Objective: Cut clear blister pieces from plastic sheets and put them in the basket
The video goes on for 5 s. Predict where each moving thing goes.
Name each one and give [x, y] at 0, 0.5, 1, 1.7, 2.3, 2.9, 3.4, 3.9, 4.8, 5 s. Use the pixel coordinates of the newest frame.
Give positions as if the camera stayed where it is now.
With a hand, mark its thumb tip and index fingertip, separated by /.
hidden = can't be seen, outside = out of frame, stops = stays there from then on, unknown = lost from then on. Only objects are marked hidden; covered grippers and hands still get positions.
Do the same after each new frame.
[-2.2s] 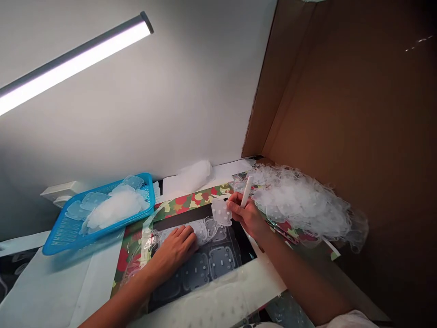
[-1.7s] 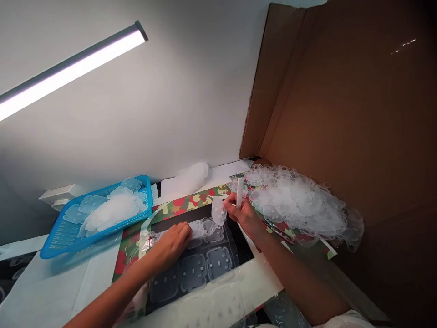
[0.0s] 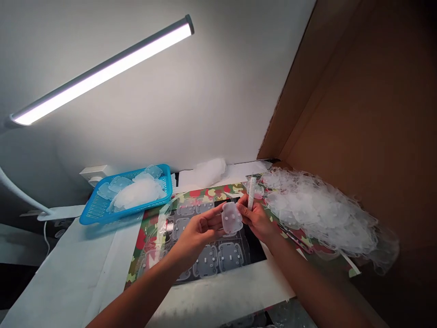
white craft knife: [251, 193] [251, 194] [248, 194] [235, 201] [222, 207] [228, 200] [235, 199] [238, 189] [219, 193] [221, 192]
clear blister piece: [231, 219] [229, 216] [209, 203] hidden hidden hidden hidden hidden hidden hidden
clear blister piece: hidden hidden hidden [204, 211] [204, 211] [209, 197] [208, 201] [212, 196] [204, 215] [205, 214]
left hand: [224, 234]/[230, 204] [214, 233]/[223, 204] [205, 206]/[202, 190] [208, 240]/[207, 220] [207, 240]/[205, 218] [206, 240]/[208, 220] [208, 214]/[212, 211] [217, 230]/[219, 215] [203, 210]/[200, 211] [203, 209]/[199, 213]
right hand: [238, 204]/[243, 208] [238, 205]/[243, 210] [241, 201]/[237, 211] [218, 202]/[215, 206] [207, 215]/[210, 217] [214, 194]/[212, 196] [217, 200]/[222, 203] [219, 188]/[225, 193] [201, 202]/[209, 204] [201, 201]/[208, 205]

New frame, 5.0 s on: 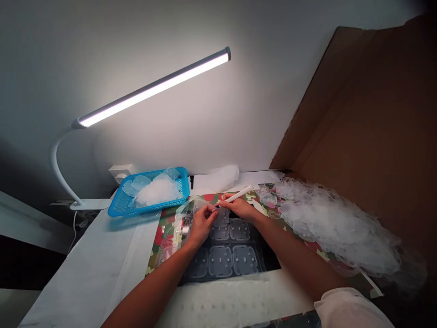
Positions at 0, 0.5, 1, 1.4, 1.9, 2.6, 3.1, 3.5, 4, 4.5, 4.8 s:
white craft knife: [237, 196] [232, 198] [238, 207] [241, 205] [218, 212] [216, 213] [223, 210] [233, 193] [241, 215] [237, 218] [237, 219]
clear blister piece: [220, 217] [209, 211] [214, 209] [218, 207] hidden hidden hidden hidden hidden hidden hidden
clear blister piece: [200, 214] [200, 214] [200, 214] [200, 214] [200, 214] [200, 214] [206, 203] [205, 202] [203, 221] stops
left hand: [219, 211]/[215, 215] [204, 204]/[199, 207] unknown
right hand: [218, 203]/[224, 208] [223, 198]/[226, 202] [219, 214]/[223, 218] [231, 211]/[233, 215] [206, 219]/[209, 221] [203, 220]/[204, 221] [210, 201]/[208, 202] [212, 198]/[216, 202] [217, 222]/[224, 225] [215, 225]/[220, 228] [215, 225]/[220, 228]

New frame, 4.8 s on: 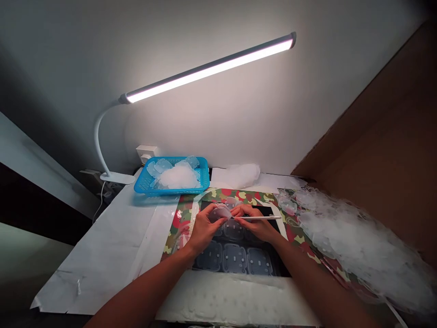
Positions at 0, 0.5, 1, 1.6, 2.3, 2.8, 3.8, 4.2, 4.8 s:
white craft knife: [259, 218] [254, 219] [263, 218] [256, 191] [295, 229] [285, 244] [303, 254] [293, 216] [290, 213]
clear blister piece: [222, 213] [219, 221] [216, 217] [226, 192] hidden hidden hidden hidden hidden
clear blister piece: hidden hidden hidden [258, 228] [258, 228] [258, 228] [259, 228] [256, 231] [248, 222]
left hand: [228, 217]/[226, 210] [228, 226]/[226, 217] [225, 218]/[222, 210] [230, 191]/[225, 191] [255, 259]/[262, 237] [246, 266]/[257, 243] [262, 223]/[259, 233] [258, 230]/[257, 229] [246, 214]/[248, 216]
right hand: [236, 219]/[239, 223] [234, 208]/[232, 211] [236, 211]/[235, 215] [240, 190]/[242, 195] [275, 216]/[275, 220] [264, 242]/[266, 247] [276, 239]/[279, 246] [268, 217]/[272, 224] [272, 215]/[274, 220]

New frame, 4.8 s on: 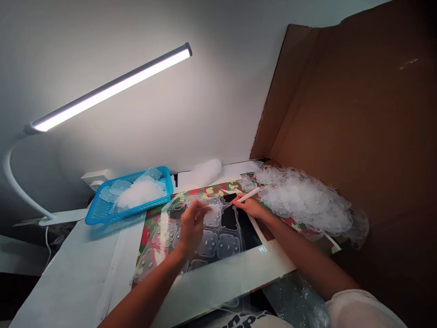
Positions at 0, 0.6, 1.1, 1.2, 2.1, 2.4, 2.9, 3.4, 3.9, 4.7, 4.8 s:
white craft knife: [249, 195] [227, 224] [227, 224] [226, 225] [256, 200] [242, 223] [232, 197] [228, 206] [206, 220] [203, 240] [205, 232]
clear plastic blister sheet: [206, 244] [206, 244] [206, 244] [206, 244] [206, 244] [206, 244] [206, 244] [202, 250] [199, 255] stops
clear blister piece: hidden [208, 218] [208, 218] [208, 218] [228, 203] [213, 212] [215, 221] hidden hidden hidden hidden
left hand: [205, 209]/[208, 211] [205, 248]/[209, 231] [205, 247]/[208, 230] [205, 248]/[208, 230] [203, 244]/[207, 231] [210, 209]/[211, 219] [212, 216]/[214, 218] [182, 234]/[186, 230] [188, 240]/[189, 224] stops
right hand: [235, 201]/[238, 205] [211, 227]/[213, 230] [211, 228]/[213, 231] [210, 228]/[212, 231] [237, 196]/[240, 204] [220, 218]/[224, 223] [216, 206]/[224, 210] [210, 209]/[215, 214] [192, 222]/[196, 226] [191, 227]/[191, 230] [195, 220]/[194, 223]

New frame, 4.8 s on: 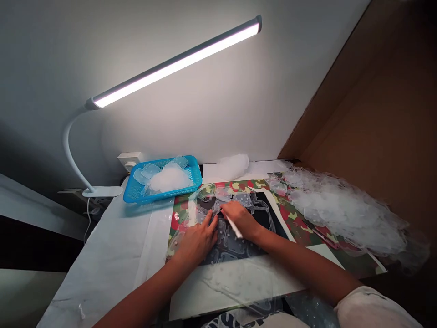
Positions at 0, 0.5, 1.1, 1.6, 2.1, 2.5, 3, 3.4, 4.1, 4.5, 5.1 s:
white craft knife: [234, 226] [237, 217] [245, 208] [267, 218] [261, 201] [258, 191] [274, 198] [279, 185] [289, 205] [291, 224] [288, 231]
clear plastic blister sheet: [229, 249] [229, 249] [229, 249] [229, 249] [229, 249] [229, 249] [229, 249] [229, 249] [235, 229] [234, 222] [234, 222]
clear blister piece: [221, 208] [221, 208] [224, 194] [220, 220] [225, 215] [224, 221] [212, 204] [171, 171] hidden hidden hidden
left hand: [214, 232]/[217, 217] [214, 232]/[216, 217] [214, 231]/[216, 216] [225, 202]/[230, 214] [227, 210]/[228, 209] [226, 215]/[227, 216] [210, 192]/[210, 197] [174, 162]/[168, 166] [242, 216]/[241, 196] [258, 250]/[263, 228] [256, 253]/[263, 232]
right hand: [224, 212]/[222, 215] [222, 216]/[222, 217] [232, 200]/[231, 204] [242, 209]/[244, 215] unknown

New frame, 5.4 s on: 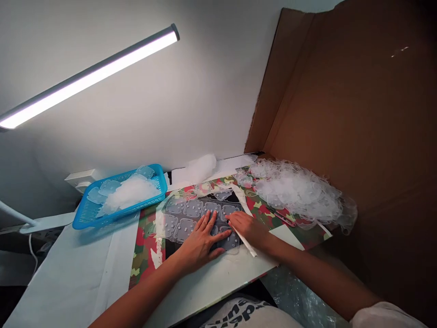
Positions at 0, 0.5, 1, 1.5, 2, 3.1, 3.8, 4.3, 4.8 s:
white craft knife: [245, 241] [275, 232] [252, 193] [250, 196] [254, 197] [283, 259] [282, 262] [284, 210] [235, 213]
clear plastic blister sheet: [200, 225] [200, 225] [200, 225] [200, 218] [208, 218] [205, 220] [205, 220] [208, 219] [206, 222]
clear blister piece: [229, 212] [235, 212] [233, 216] hidden hidden [215, 223] [215, 228] hidden hidden
left hand: [223, 250]/[231, 231] [224, 209]/[224, 216] [233, 210]/[233, 213] unknown
right hand: [231, 223]/[226, 226] [248, 218]/[250, 225] [236, 201]/[241, 206] [239, 197]/[239, 201] [241, 198]/[245, 203] [238, 239]/[238, 243] [236, 239]/[235, 246] [262, 204]/[263, 209] [220, 218]/[221, 221]

